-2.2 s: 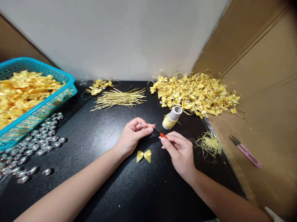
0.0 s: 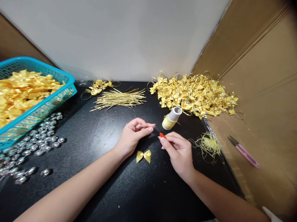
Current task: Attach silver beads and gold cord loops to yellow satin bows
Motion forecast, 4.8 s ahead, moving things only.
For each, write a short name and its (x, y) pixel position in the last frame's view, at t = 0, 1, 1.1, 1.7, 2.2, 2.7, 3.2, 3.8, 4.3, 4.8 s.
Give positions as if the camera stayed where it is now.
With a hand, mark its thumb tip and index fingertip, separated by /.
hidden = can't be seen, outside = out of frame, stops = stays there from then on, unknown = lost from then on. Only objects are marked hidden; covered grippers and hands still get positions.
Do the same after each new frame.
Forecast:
left hand: (154, 129)/(145, 128) (154, 129)/(146, 128) (154, 129)/(146, 128) (153, 129)/(145, 128) (154, 129)/(146, 128) (154, 129)/(146, 128) (153, 129)/(145, 128) (154, 130)/(146, 128) (155, 130)/(147, 129) (159, 136)/(151, 133)

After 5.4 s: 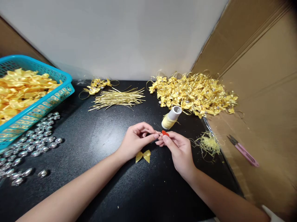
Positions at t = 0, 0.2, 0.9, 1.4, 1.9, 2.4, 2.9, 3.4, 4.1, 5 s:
red needle threader with needle: (164, 133) (165, 133) (166, 136) (166, 135) (166, 136) (165, 135) (166, 135) (164, 135) (161, 134) (154, 133)
left hand: (160, 136)/(154, 135) (161, 137)/(160, 129) (159, 136)/(157, 134) (160, 136)/(158, 135) (160, 137)/(157, 135) (159, 136)/(156, 135) (160, 136)/(156, 135) (160, 137)/(157, 136) (157, 132)/(158, 135) (150, 133)/(146, 135)
right hand: (162, 136)/(159, 138) (163, 137)/(160, 141) (168, 136)/(167, 145) (168, 136)/(167, 144) (167, 137)/(166, 146) (167, 137)/(166, 145) (167, 136)/(166, 144) (166, 137)/(165, 145) (162, 136)/(160, 142) (169, 129)/(176, 135)

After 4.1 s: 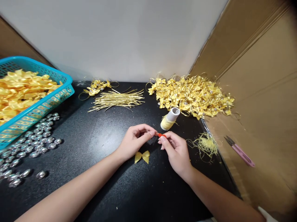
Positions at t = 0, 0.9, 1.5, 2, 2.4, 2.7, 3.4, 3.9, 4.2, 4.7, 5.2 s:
red needle threader with needle: (160, 135) (153, 134) stops
yellow thread spool: (170, 119) (170, 119) (171, 121) (178, 74) (163, 90) (154, 93) (169, 93) (178, 92) (172, 96) (169, 94) (185, 93)
left hand: (156, 133)/(157, 136) (149, 133)/(145, 136) (152, 133)/(151, 129) (155, 105)/(155, 104) (148, 106)/(151, 104) (144, 107)/(143, 109) (92, 74)/(91, 82) (16, 70)/(11, 70) (85, 84)/(81, 66) (107, 88)/(101, 102) outside
right hand: (161, 137)/(159, 143) (168, 130)/(175, 136) (170, 116)/(174, 104) (204, 67)/(191, 74) (186, 82)/(177, 85) (174, 91)/(169, 91) (180, 84)/(177, 91) (191, 80)/(188, 89) (185, 81)/(183, 91) (185, 82)/(181, 91) (200, 79)/(198, 87)

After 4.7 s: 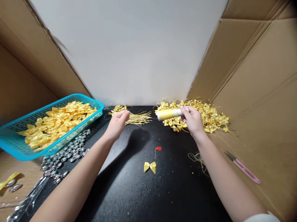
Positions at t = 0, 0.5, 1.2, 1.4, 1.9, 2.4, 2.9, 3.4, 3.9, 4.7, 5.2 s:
yellow thread spool: (170, 114) (182, 113) (167, 116) (164, 117) (174, 115) (176, 113) (166, 117) (173, 119) (174, 117) (176, 118) (173, 118)
length of yellow thread: hidden hidden hidden hidden hidden (133, 132) (111, 134) (110, 135) (116, 133) (115, 137) (109, 136)
left hand: (130, 112)/(125, 120) (70, 106)/(67, 108) (148, 125)/(143, 132) (153, 127)/(150, 134) (116, 106)/(116, 107) (123, 122)/(121, 117) (150, 124)/(151, 129) (121, 119)/(117, 124) (109, 121)/(103, 127) (113, 127)/(112, 115) (141, 121)/(129, 127)
right hand: (180, 106)/(179, 112) (191, 104)/(191, 109) (177, 106)/(177, 112) (175, 107)/(174, 114) (184, 103)/(184, 110) (188, 103)/(188, 110) (176, 106)/(177, 113) (180, 107)/(182, 111) (182, 107)/(183, 112) (184, 104)/(185, 111) (179, 106)/(181, 112)

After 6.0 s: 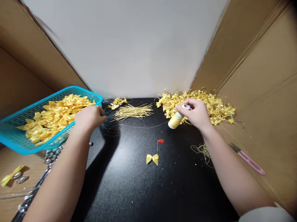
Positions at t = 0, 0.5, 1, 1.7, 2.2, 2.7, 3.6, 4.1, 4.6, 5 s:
yellow thread spool: (178, 117) (172, 119) (175, 112) (171, 122) (173, 114) (176, 118) (172, 123) stops
pink thread snips: (247, 158) (247, 158) (247, 158) (247, 158) (247, 158) (247, 158) (247, 158) (247, 157) (252, 159) (179, 155)
length of yellow thread: (114, 128) (111, 130) (107, 128) (111, 128) (113, 127) (111, 128) (111, 129) (111, 129) (110, 132) (109, 132)
left hand: (108, 117)/(103, 116) (162, 133)/(164, 127) (138, 119)/(128, 120) (123, 113)/(111, 115) (127, 110)/(114, 111) (114, 106)/(101, 108) unknown
right hand: (176, 107)/(181, 110) (173, 106)/(177, 110) (182, 100)/(184, 106) (170, 114)/(175, 117) (181, 102)/(184, 108) (178, 107)/(183, 111) (181, 104)/(187, 108) (244, 160)/(252, 165) (257, 162)/(254, 164) (184, 153)/(180, 163)

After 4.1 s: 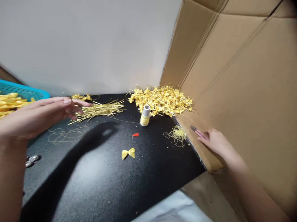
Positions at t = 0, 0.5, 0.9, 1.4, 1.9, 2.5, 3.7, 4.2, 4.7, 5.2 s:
yellow thread spool: (145, 116) (145, 116) (145, 116) (145, 116) (145, 116) (145, 116) (147, 112) (188, 104) (193, 110) (193, 110)
pink thread snips: (200, 133) (203, 134) (153, 143) (146, 136) (147, 134) (145, 138) (151, 102) (203, 93) (216, 107) (207, 134)
length of yellow thread: (68, 133) (67, 135) (66, 135) (65, 133) (65, 133) (63, 134) (64, 134) (63, 134) (62, 135) (48, 139)
left hand: (76, 103)/(83, 108) (81, 99)/(80, 107) (78, 97)/(70, 108) (76, 98)/(73, 110) (74, 97)/(70, 109) (70, 96)/(65, 109) (66, 95)/(64, 105) unknown
right hand: (199, 136)/(203, 138) (205, 136)/(204, 137) (157, 140)/(154, 150) (148, 136)/(147, 143) (148, 132)/(148, 138) (148, 129)/(149, 144) (145, 105)/(152, 106) (192, 95)/(199, 96) (208, 107)/(211, 111) (203, 132)/(208, 137)

